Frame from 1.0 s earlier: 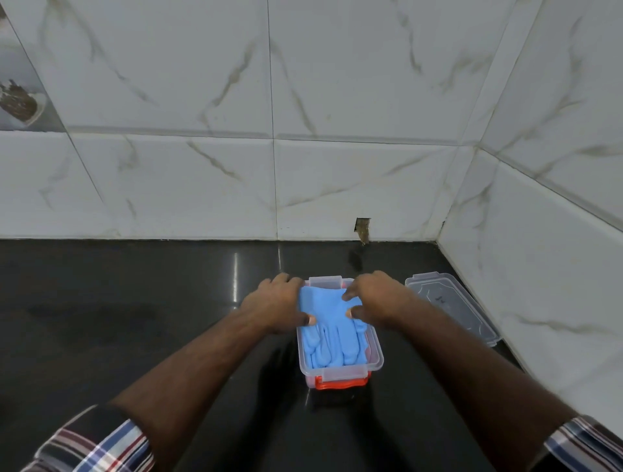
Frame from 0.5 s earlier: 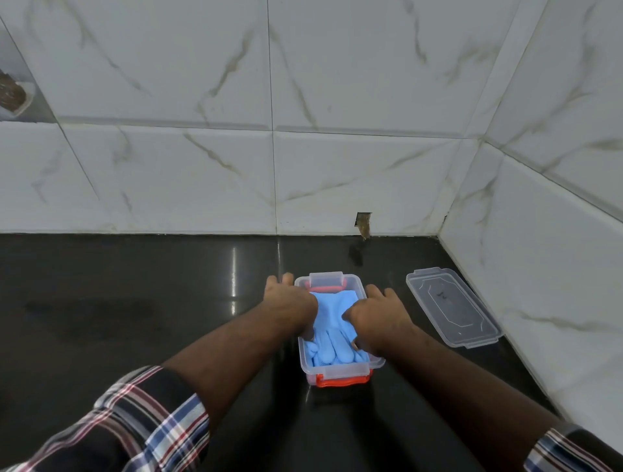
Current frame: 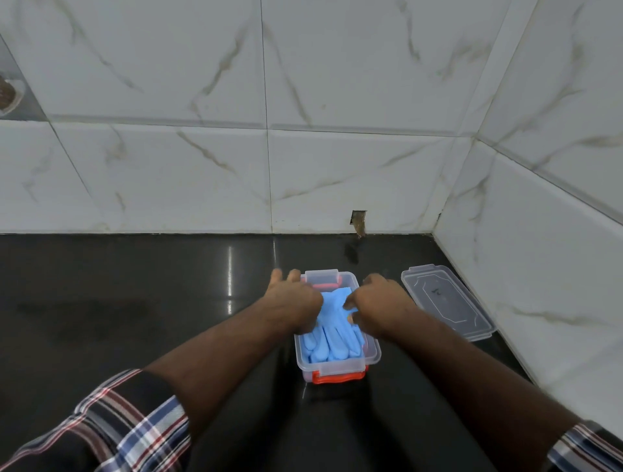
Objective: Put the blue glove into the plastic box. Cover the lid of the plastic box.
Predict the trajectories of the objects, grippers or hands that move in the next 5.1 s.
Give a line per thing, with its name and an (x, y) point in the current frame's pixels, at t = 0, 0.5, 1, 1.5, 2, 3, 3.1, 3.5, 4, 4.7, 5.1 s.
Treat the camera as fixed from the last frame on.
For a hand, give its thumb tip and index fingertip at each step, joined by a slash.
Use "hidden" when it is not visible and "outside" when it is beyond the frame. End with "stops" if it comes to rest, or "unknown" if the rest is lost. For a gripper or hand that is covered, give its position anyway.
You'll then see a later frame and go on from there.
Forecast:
blue rubber glove: (331, 324) (332, 324) (326, 324) (292, 312) stops
clear plastic box with red base: (334, 328) (334, 328) (329, 328) (293, 319) stops
clear plastic lid: (447, 302) (447, 302) (447, 302) (447, 302) (447, 302) (381, 317) (375, 318) (388, 316) (337, 267) (293, 280) (289, 304)
left hand: (313, 319)/(312, 306) (317, 347)/(319, 317) (279, 307)/(305, 312) (285, 337)/(285, 342) (394, 335)/(398, 314) (396, 341)/(386, 318) (394, 344)/(385, 321) (403, 330)/(391, 316) (313, 241)/(318, 248) (240, 261)/(251, 268) (244, 284)/(248, 284)
right hand: (348, 317)/(342, 302) (348, 326)/(348, 322) (319, 321)/(311, 312) (312, 324)/(300, 311) (403, 325)/(402, 324) (414, 340)/(426, 315) (411, 334)/(422, 318) (409, 315)/(410, 322) (350, 287)/(352, 271) (344, 264)/(342, 257) (338, 288)/(335, 285)

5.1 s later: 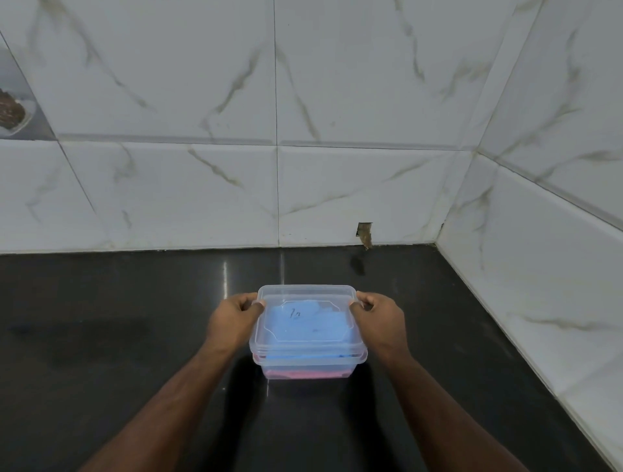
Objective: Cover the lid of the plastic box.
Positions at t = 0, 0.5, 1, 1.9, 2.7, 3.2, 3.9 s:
left hand: (262, 300)/(265, 300) (262, 307)/(269, 307) (261, 310)/(269, 314) (296, 359)/(288, 294) (266, 356)/(263, 294) (303, 362)/(293, 291) (300, 357)/(299, 334)
right hand: (356, 302)/(352, 299) (359, 308)/(367, 313) (359, 307)/(365, 311) (329, 352)/(329, 297) (361, 344)/(355, 302) (312, 359)/(309, 303) (332, 357)/(325, 342)

